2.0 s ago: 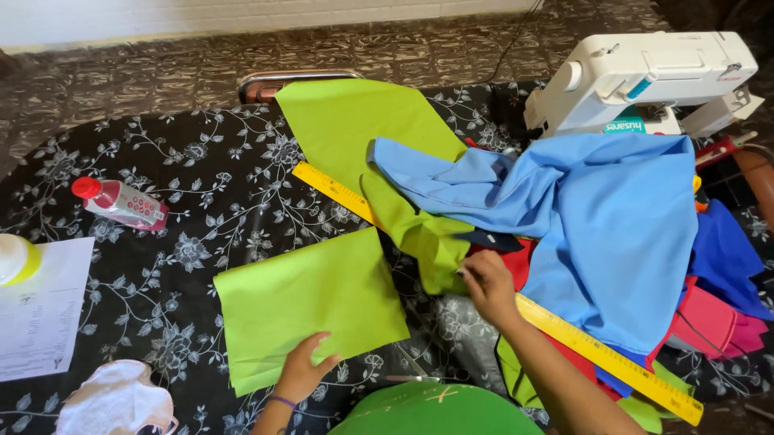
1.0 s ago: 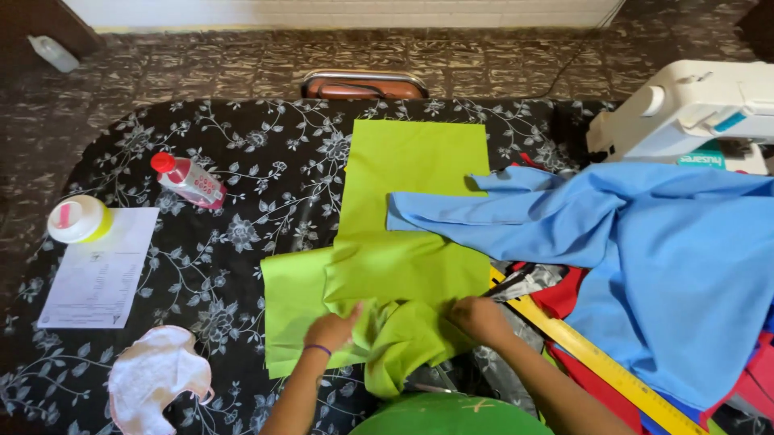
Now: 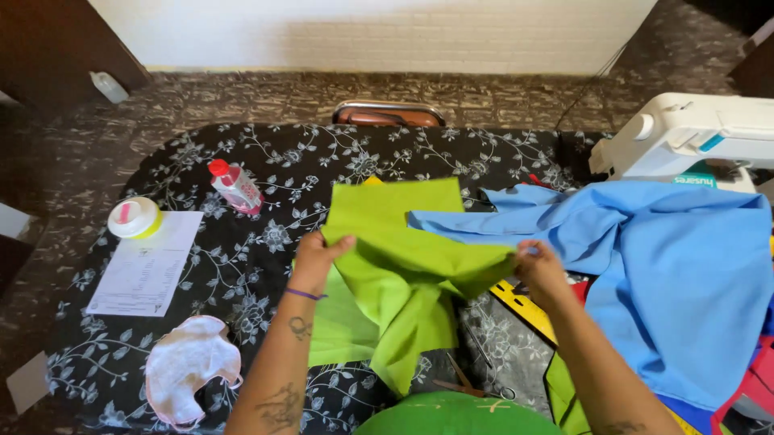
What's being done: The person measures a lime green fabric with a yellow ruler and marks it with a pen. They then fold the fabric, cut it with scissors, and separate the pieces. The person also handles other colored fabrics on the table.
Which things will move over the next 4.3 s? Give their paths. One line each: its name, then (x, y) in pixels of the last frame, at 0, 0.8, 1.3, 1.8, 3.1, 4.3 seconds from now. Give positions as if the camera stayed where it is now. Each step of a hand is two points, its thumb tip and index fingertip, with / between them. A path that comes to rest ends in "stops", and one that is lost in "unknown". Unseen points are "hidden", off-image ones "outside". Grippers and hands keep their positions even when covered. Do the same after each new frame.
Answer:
lime green fabric piece: (409, 266) (483, 245) (483, 257) (465, 299) (422, 288) (506, 337)
left hand: (352, 241)/(347, 235) (285, 175)/(245, 141) (239, 219)/(224, 186) (205, 283)/(186, 255) (344, 192)/(332, 191) outside/(492, 415)
right hand: (518, 255)/(521, 248) (750, 216)/outside outside (736, 232)/(742, 187) (550, 213)/(548, 213) (473, 214)/(486, 190)

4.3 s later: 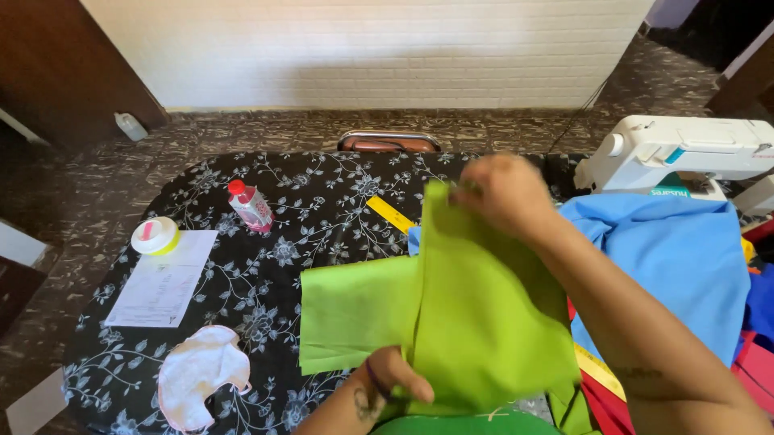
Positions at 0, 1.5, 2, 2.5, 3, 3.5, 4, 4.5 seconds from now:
lime green fabric piece: (490, 308) (386, 220) (362, 201) stops
light blue fabric: (671, 260) (671, 260) (643, 258) (625, 232) (533, 283) (524, 297) (479, 298) (467, 306)
left hand: (446, 408)/(479, 376) (368, 211)/(365, 217) (370, 259)/(361, 255) (400, 307)/(399, 294) (463, 327)/(460, 299) (435, 340)/(429, 306) (427, 345)/(421, 333) (453, 366)/(452, 359)
right hand: (458, 204)/(468, 184) (505, 289)/(503, 286) (618, 333)/(662, 319) (650, 301)/(653, 298) (537, 368)/(526, 357) (540, 340)/(536, 334) (502, 364)/(488, 337) (490, 393)/(484, 394)

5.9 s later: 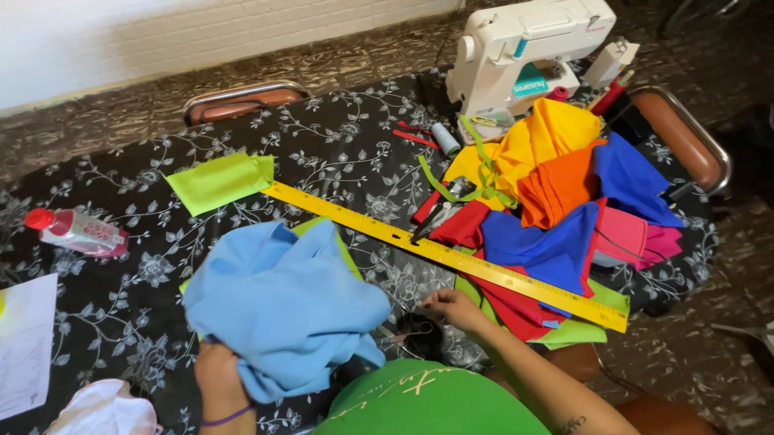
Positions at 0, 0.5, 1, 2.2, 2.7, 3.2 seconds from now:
red fabric piece: (462, 226) (462, 226) (456, 225) (350, 238) (353, 314) (299, 320)
right hand: (428, 307)/(425, 307) (461, 248)/(466, 249) (458, 220)/(461, 225) (376, 273)/(365, 249) (409, 355)/(405, 346) (403, 359)/(405, 348)

